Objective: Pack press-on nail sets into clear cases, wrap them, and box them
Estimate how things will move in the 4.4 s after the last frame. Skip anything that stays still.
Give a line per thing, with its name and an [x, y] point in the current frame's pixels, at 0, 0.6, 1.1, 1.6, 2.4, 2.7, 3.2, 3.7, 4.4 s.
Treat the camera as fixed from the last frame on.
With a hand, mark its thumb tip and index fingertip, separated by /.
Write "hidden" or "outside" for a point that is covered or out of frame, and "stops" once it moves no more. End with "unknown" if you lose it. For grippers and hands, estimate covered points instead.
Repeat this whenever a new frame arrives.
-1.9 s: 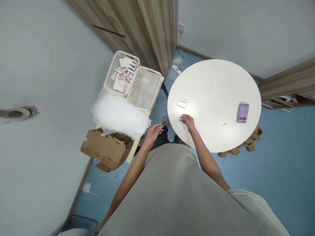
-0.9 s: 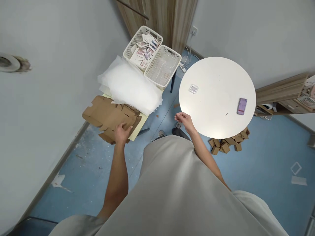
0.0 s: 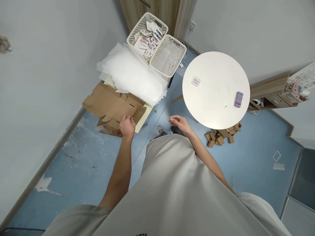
brown cardboard mailer box: [113, 108] [128, 69] [227, 90] [213, 99] [209, 100] stops
left hand: [131, 119]/[132, 116] [148, 110]/[146, 94] [213, 107]/[222, 102] [204, 113]/[208, 112] [194, 113]/[198, 105] [195, 110]/[198, 104] [194, 107]/[198, 99] [197, 107]/[199, 101] [200, 105]/[198, 105]
right hand: [169, 119]/[170, 119] [189, 115]/[186, 115] [237, 102]/[227, 104] [217, 113]/[216, 112] [211, 102]/[213, 100] [210, 104]/[212, 100] [207, 115]/[212, 103] stops

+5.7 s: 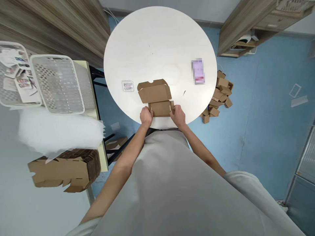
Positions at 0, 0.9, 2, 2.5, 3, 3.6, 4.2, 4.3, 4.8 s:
small clear case of press-on nails: [127, 86] [127, 86] [128, 88] [135, 99] [138, 105] stops
brown cardboard mailer box: [157, 100] [162, 101] [164, 98] [163, 98] [164, 98] [165, 86] [160, 58] stops
left hand: [150, 111]/[150, 111] [151, 111]/[153, 111] [132, 94]/[128, 83] [135, 104]/[134, 95] [140, 111]/[138, 100] [155, 102]/[156, 100] [157, 96]/[154, 88] [151, 100]/[149, 93] [102, 128]/[102, 131]
right hand: [172, 111]/[171, 111] [174, 109]/[177, 108] [171, 106]/[174, 109] [174, 112]/[175, 113] [171, 111]/[173, 111] [173, 102]/[173, 99] [173, 91]/[172, 89] [170, 96]/[169, 94] [143, 111]/[143, 109]

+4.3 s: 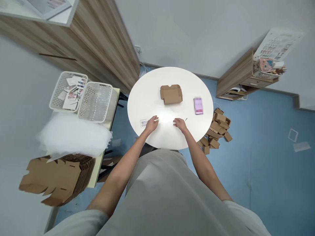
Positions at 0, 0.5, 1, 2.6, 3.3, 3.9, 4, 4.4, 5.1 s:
small clear case of press-on nails: [144, 123] [144, 123] [144, 123] hidden [145, 124] [149, 129] [152, 131] [154, 130] hidden
white foam wrapping sheet: [75, 136] [75, 136] [66, 134] [155, 123] [156, 117] [149, 117] [148, 116] [148, 115] [140, 108]
left hand: [158, 121]/[158, 116] [112, 138]/[111, 140] [100, 144]/[99, 138] [151, 111]/[150, 110] [145, 129]/[147, 121] [150, 134]/[148, 124] [153, 136]/[151, 126] [155, 135]/[154, 126] [151, 133]/[151, 134]
right hand: [174, 120]/[174, 119] [150, 129]/[150, 128] [116, 136]/[118, 135] [173, 134]/[173, 133] [174, 136]/[174, 139] [170, 129]/[170, 132] [169, 127]/[168, 131] [170, 127]/[169, 129] [151, 137]/[151, 138]

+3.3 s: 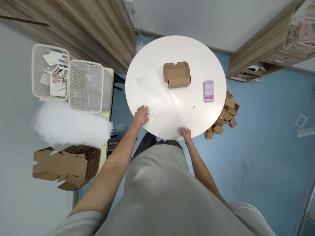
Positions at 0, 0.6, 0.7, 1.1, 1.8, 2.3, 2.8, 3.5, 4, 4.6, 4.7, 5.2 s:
small clear case of press-on nails: [148, 113] [152, 118] [155, 120] [158, 119] hidden hidden hidden hidden hidden hidden hidden hidden
white foam wrapping sheet: [160, 105] [152, 105] [151, 104] [151, 103] [140, 94] [144, 94] [153, 93] [156, 99] [157, 98] [155, 98] stops
left hand: [147, 118]/[149, 109] [154, 123]/[150, 113] [156, 125]/[154, 115] [159, 124]/[158, 115] [155, 122]/[155, 123] [154, 122]/[155, 125] [155, 118]/[156, 123] [152, 122]/[152, 125] [150, 123]/[151, 123] [156, 124]/[155, 120] [157, 126]/[155, 119] [154, 118]/[151, 121]
right hand: [180, 126]/[180, 129] [176, 118]/[175, 122] [174, 116]/[173, 120] [175, 116]/[174, 118] [155, 127]/[155, 128] [159, 118]/[163, 116] unknown

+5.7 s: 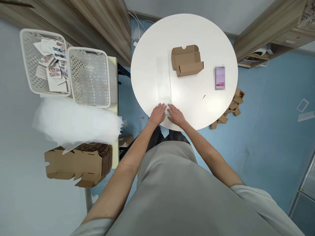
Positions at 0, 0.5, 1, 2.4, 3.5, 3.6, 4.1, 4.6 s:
white foam wrapping sheet: [164, 85] [167, 88] [167, 88] [164, 97] [166, 107] [166, 108] stops
left hand: [164, 113]/[167, 106] [163, 118]/[166, 108] [165, 111]/[164, 110] [165, 113]/[165, 112] [165, 123]/[166, 114] [165, 123]/[165, 115] [162, 111]/[161, 113] [165, 120]/[169, 110]
right hand: [169, 115]/[166, 110] [170, 118]/[167, 112] [170, 111]/[170, 110] [168, 112]/[169, 110] [168, 122]/[166, 114] [168, 122]/[167, 115] [170, 108]/[169, 107] [170, 119]/[167, 110]

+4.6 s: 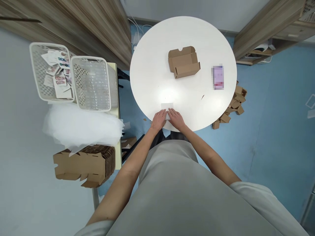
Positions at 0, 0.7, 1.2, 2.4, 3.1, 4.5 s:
brown cardboard mailer box: [184, 62] [184, 62] [184, 62] [182, 103] [181, 105] [178, 124]
white foam wrapping sheet: [167, 110] [166, 106] [179, 102] [180, 110] [177, 114] hidden
left hand: [165, 121]/[168, 111] [166, 109]/[164, 109] [176, 104]/[174, 101] [169, 116]/[173, 117] [169, 114]/[170, 111] [167, 125]/[170, 117]
right hand: [170, 119]/[166, 111] [168, 109]/[167, 108] [182, 102]/[177, 101] [184, 111]/[181, 108] [183, 112]/[183, 113] [190, 130]/[188, 121]

